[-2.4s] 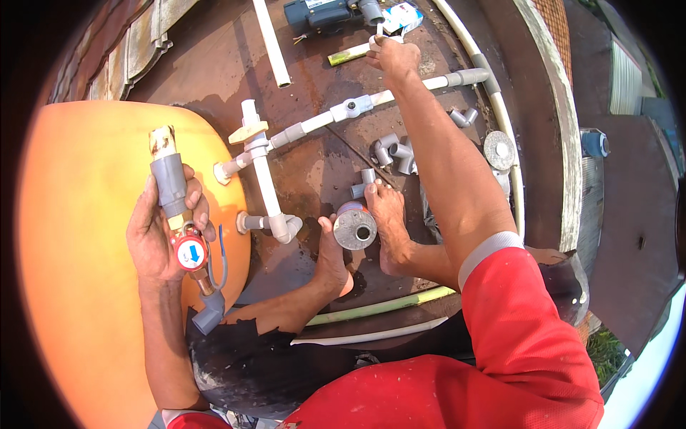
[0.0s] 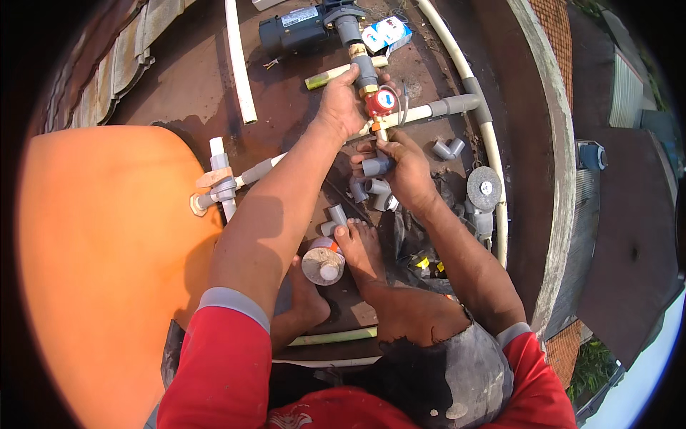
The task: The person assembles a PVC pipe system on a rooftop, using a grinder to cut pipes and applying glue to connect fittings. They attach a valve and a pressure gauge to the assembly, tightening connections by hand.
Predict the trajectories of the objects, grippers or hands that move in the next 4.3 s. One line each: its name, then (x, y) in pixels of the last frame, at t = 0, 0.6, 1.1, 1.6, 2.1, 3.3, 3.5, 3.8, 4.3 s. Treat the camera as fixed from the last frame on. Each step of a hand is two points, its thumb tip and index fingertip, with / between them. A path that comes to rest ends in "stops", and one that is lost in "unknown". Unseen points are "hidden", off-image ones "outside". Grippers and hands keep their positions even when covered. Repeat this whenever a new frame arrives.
red flow switch valve with grey coupling: (381, 101) (379, 90) (375, 86) (376, 98) (383, 97) (380, 87) stops
dark blue water pump: (305, 29) (305, 29) (305, 29) (317, 24) stops
grey PVC elbow fitting: (376, 166) (376, 156) (369, 150) (369, 157) hidden (374, 145) stops
left hand: (353, 64)/(380, 70) (350, 55)/(378, 59) (359, 45)/(371, 56) outside outside outside outside outside outside
right hand: (381, 137)/(370, 131) (380, 118)/(370, 122) (369, 104)/(368, 118) (364, 105)/(368, 117) (370, 99)/(374, 108) (353, 98)/(367, 102) (353, 99)/(365, 103) (358, 100)/(368, 101) (365, 99)/(383, 95)

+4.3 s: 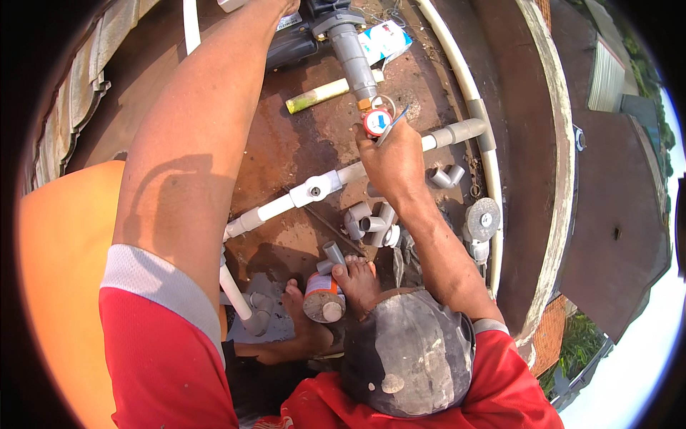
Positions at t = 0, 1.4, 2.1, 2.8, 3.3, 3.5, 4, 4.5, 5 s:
red flow switch valve with grey coupling: (376, 120) (370, 121) (366, 100) (362, 88) stops
dark blue water pump: (304, 34) (302, 31) (299, 21) (284, 24) stops
grey PVC elbow fitting: (374, 190) (379, 191) (373, 170) (378, 155) (376, 157) (376, 159) (376, 153) (383, 154) (385, 155)
left hand: outside outside outside (354, 160)/(351, 151) (351, 138)/(357, 138) (352, 138)/(361, 143) (359, 142)/(364, 138) (376, 140)/(375, 140) (364, 113)/(374, 107)
right hand: (362, 133)/(381, 126) (341, 130)/(365, 123) (336, 103)/(354, 97) (366, 171)/(371, 156) (372, 159)/(373, 153) (389, 150)/(363, 145) (367, 158)/(378, 156) (376, 161)/(387, 142) (386, 163)/(389, 157)

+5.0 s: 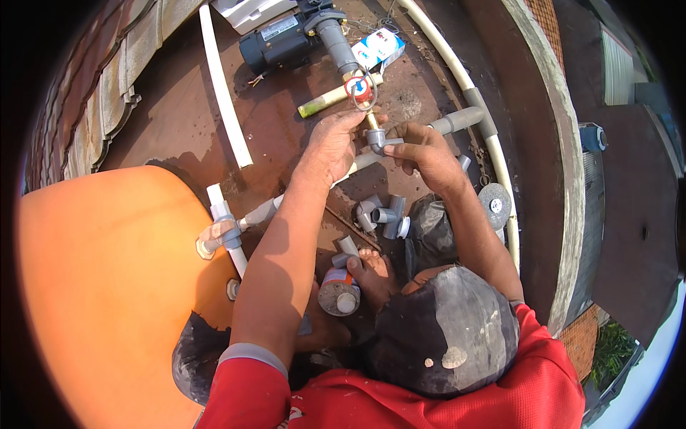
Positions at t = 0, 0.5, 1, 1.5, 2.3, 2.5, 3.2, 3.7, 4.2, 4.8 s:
grey PVC elbow fitting: (381, 142) (378, 150) (367, 149) (378, 165) (451, 186) stops
white thread seal tape roll: (403, 227) (403, 227) (403, 227) (403, 227) (403, 227) (406, 226) (398, 195) (396, 221) (453, 293) (399, 137)
left hand: (363, 110)/(373, 105) (366, 110)/(381, 106) (359, 109)/(373, 111) (377, 162)/(375, 157) (352, 224)/(354, 231) (376, 217)/(373, 209) (377, 198)/(377, 180) (379, 206)/(376, 199) (425, 215)/(409, 194) (391, 118)/(396, 106)
right hand: (385, 151)/(390, 147) (378, 131)/(375, 145) (369, 127)/(372, 126) (388, 166)/(392, 165) (410, 220)/(419, 202) (405, 223)/(416, 202) (406, 197)/(424, 168) (395, 229)/(406, 189) (425, 296)/(441, 232) (385, 145)/(398, 134)

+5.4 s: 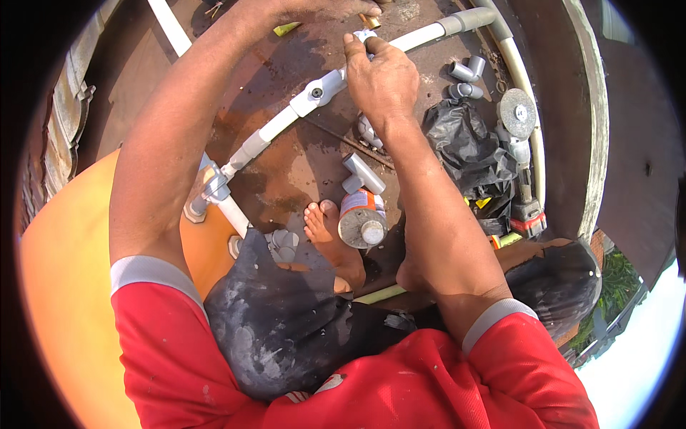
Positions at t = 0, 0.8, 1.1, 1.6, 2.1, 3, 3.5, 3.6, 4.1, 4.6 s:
red flow switch valve with grey coupling: (367, 15) (361, 11) (362, 11) outside outside outside outside outside stops
white thread seal tape roll: (363, 41) outside (404, 1) (382, 14) (343, 38) (375, 23) outside outside outside outside
left hand: (374, 14)/(377, 6) (358, 18)/(363, 11) (365, 24)/(372, 11) (357, 23)/(382, 8) (357, 19)/(375, 10) outside outside outside outside outside
right hand: (345, 41)/(360, 51) outside outside (405, 18)/(377, 18) (354, 32)/(345, 35) (406, 21)/(387, 16) outside outside outside outside/(394, 4)

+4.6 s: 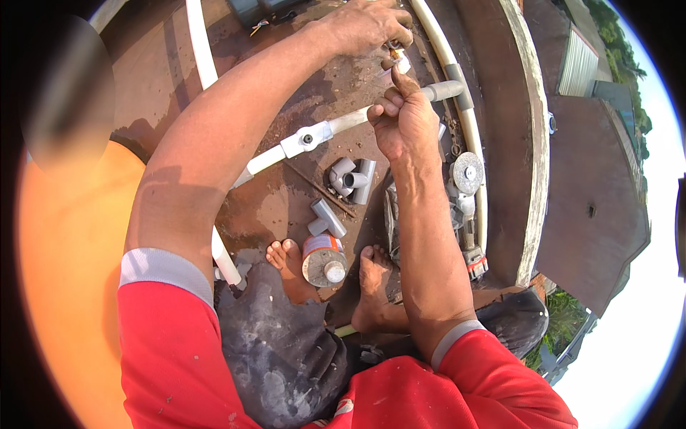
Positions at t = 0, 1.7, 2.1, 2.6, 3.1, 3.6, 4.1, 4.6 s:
red flow switch valve with grey coupling: (394, 47) (395, 52) (394, 48) (397, 47) (391, 45) (393, 40) (392, 32) (387, 30)
white thread seal tape roll: (401, 65) (420, 60) (394, 75) (430, 56) (397, 62) (394, 72) (427, 53) (392, 65)
left hand: (385, 51)/(401, 41) (384, 49)/(400, 42) (382, 47)/(401, 39) (389, 52)/(404, 40) (384, 47)/(402, 39) (380, 40)/(413, 29) (389, 14)/outside outside
right hand: (397, 70)/(389, 71) (426, 58)/(417, 59) (408, 72)/(394, 73) (440, 48)/(427, 50) (401, 61)/(393, 66) (413, 72)/(396, 69) (440, 48)/(424, 51) (404, 57)/(395, 57)

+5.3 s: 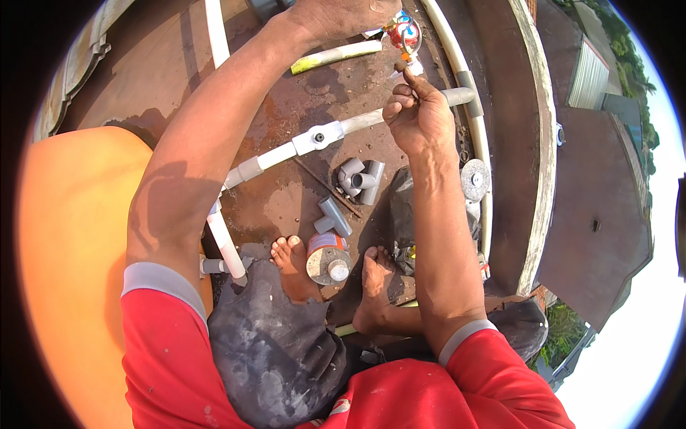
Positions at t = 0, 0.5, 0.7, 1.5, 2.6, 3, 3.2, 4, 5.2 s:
red flow switch valve with grey coupling: (404, 34) (406, 35) (408, 35) (409, 35) (409, 36) (410, 37) (412, 61) (413, 53) (408, 55)
white thread seal tape roll: (412, 71) (423, 71) (406, 78) (414, 75) (413, 71) (438, 63) (432, 64) (432, 75) (437, 63)
left hand: outside outside outside outside outside (403, 25)/outside (411, 60)/(433, 51) (411, 61)/(430, 59) (401, 59)/(418, 59)
right hand: (417, 70)/(406, 70) (438, 76)/(423, 73) (412, 79)/(404, 78) (424, 81)/(413, 79) (412, 75)/(400, 72) (454, 56)/(439, 55) (446, 57)/(432, 53) (457, 77)/(431, 71) (448, 63)/(436, 58)

